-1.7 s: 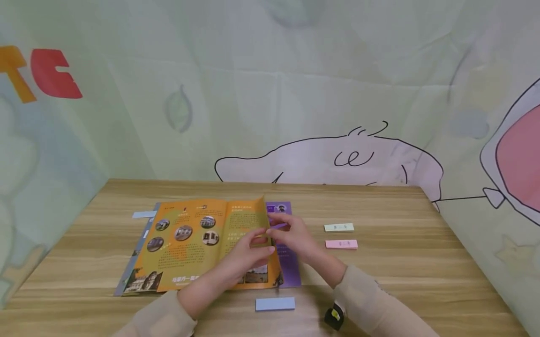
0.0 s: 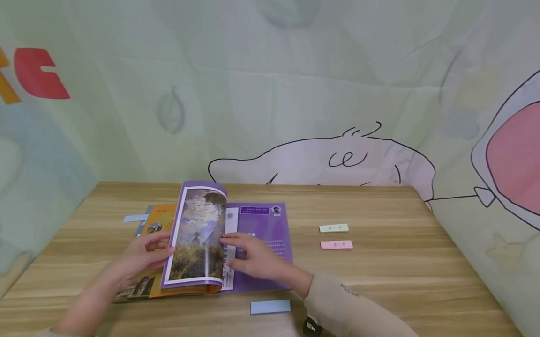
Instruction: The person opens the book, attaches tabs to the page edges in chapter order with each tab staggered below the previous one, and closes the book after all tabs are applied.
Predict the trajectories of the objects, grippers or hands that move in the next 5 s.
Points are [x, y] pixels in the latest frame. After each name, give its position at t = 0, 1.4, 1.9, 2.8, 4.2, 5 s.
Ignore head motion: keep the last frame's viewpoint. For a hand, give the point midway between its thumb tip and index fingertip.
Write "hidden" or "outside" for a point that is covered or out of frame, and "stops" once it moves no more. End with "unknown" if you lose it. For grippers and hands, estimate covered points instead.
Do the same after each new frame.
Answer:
left hand: [166, 240] [149, 238] [204, 240] [212, 217] [221, 223] [264, 219]
right hand: [215, 249] [196, 278] [195, 280] unknown

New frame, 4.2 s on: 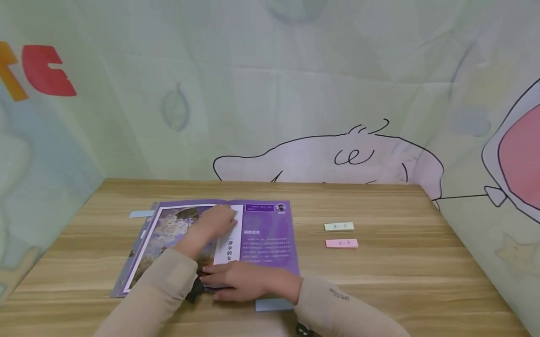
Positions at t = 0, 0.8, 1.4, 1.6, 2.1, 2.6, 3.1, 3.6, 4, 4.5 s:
green sticky tab pad: [339, 227] [339, 227] [339, 227] [339, 227] [339, 227] [338, 227] [334, 227] [330, 225] [327, 222] [321, 221]
green labeled sticky tab: [339, 226] [339, 226] [339, 226] [339, 226] [339, 226] [337, 226] [334, 227] [330, 224] [327, 221] [320, 220]
left hand: [225, 220] [269, 217] [296, 221] [299, 222] [303, 222] [310, 222] [312, 226] [311, 228] [308, 224] [303, 222]
right hand: [199, 286] [266, 245] [306, 219] [315, 217] [328, 220] [330, 226] [327, 230] [323, 226] [320, 224] [316, 223]

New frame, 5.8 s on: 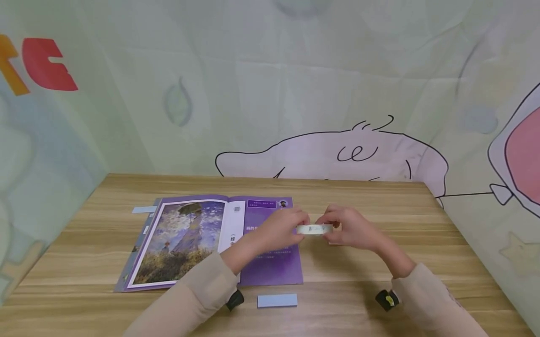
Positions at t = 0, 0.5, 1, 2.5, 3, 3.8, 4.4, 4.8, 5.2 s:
green sticky tab pad: [315, 229] [312, 239] [309, 257] [304, 276] [303, 275] [300, 278] stops
green labeled sticky tab: [315, 228] [312, 239] [309, 256] [304, 276] [303, 273] [299, 276] stops
left hand: [296, 230] [293, 241] [290, 258] [285, 279] [283, 278] [282, 279] stops
right hand: [309, 231] [306, 240] [304, 258] [299, 276] [297, 273] [297, 273] [296, 275] stops

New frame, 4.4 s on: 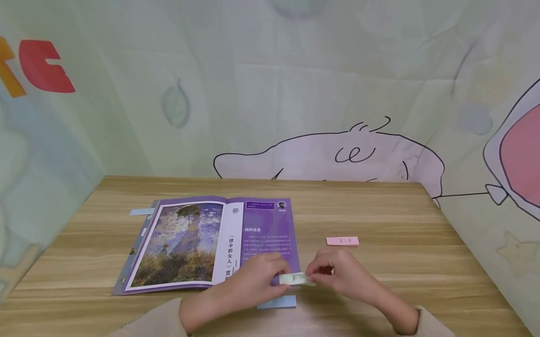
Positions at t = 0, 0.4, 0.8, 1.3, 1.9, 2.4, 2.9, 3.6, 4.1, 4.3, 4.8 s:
green sticky tab pad: [298, 280] [297, 282] [297, 282] [294, 292] [276, 320] stops
green labeled sticky tab: [297, 278] [297, 279] [296, 280] [297, 276] [301, 263] [304, 243] [300, 225] stops
left hand: [279, 281] [279, 282] [278, 283] [273, 293] [253, 321] [253, 324] [266, 264] [276, 237] [284, 234] [286, 233] [281, 231]
right hand: [295, 276] [296, 278] [296, 279] [299, 272] [301, 259] [303, 239] [296, 221] stops

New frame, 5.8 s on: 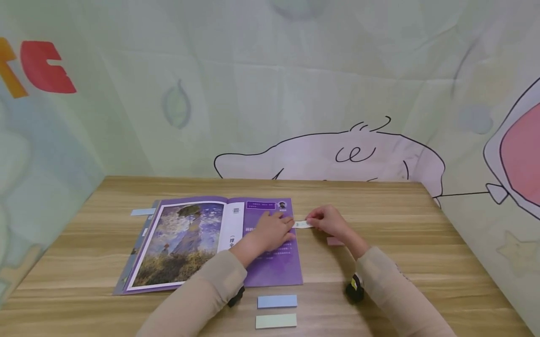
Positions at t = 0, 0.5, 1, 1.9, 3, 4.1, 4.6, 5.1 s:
left hand: [286, 227] [281, 229] [288, 231] [269, 241] [251, 272] unknown
right hand: [297, 220] [297, 220] [297, 221] [303, 218] [292, 244] [292, 243] stops

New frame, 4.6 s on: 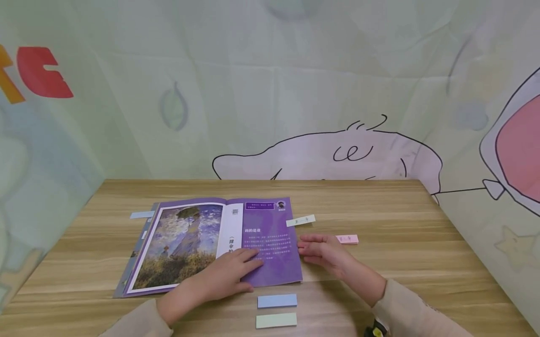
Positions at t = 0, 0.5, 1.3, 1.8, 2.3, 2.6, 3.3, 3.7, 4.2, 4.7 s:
green labeled sticky tab: [300, 220] [301, 218] [300, 215] [295, 211] [285, 207] [275, 206] [249, 203] [219, 206] [191, 205] [163, 207]
right hand: [291, 242] [288, 240] [285, 240] [282, 236] [274, 235] [267, 235] [250, 238] [239, 241] [230, 243] [219, 256]

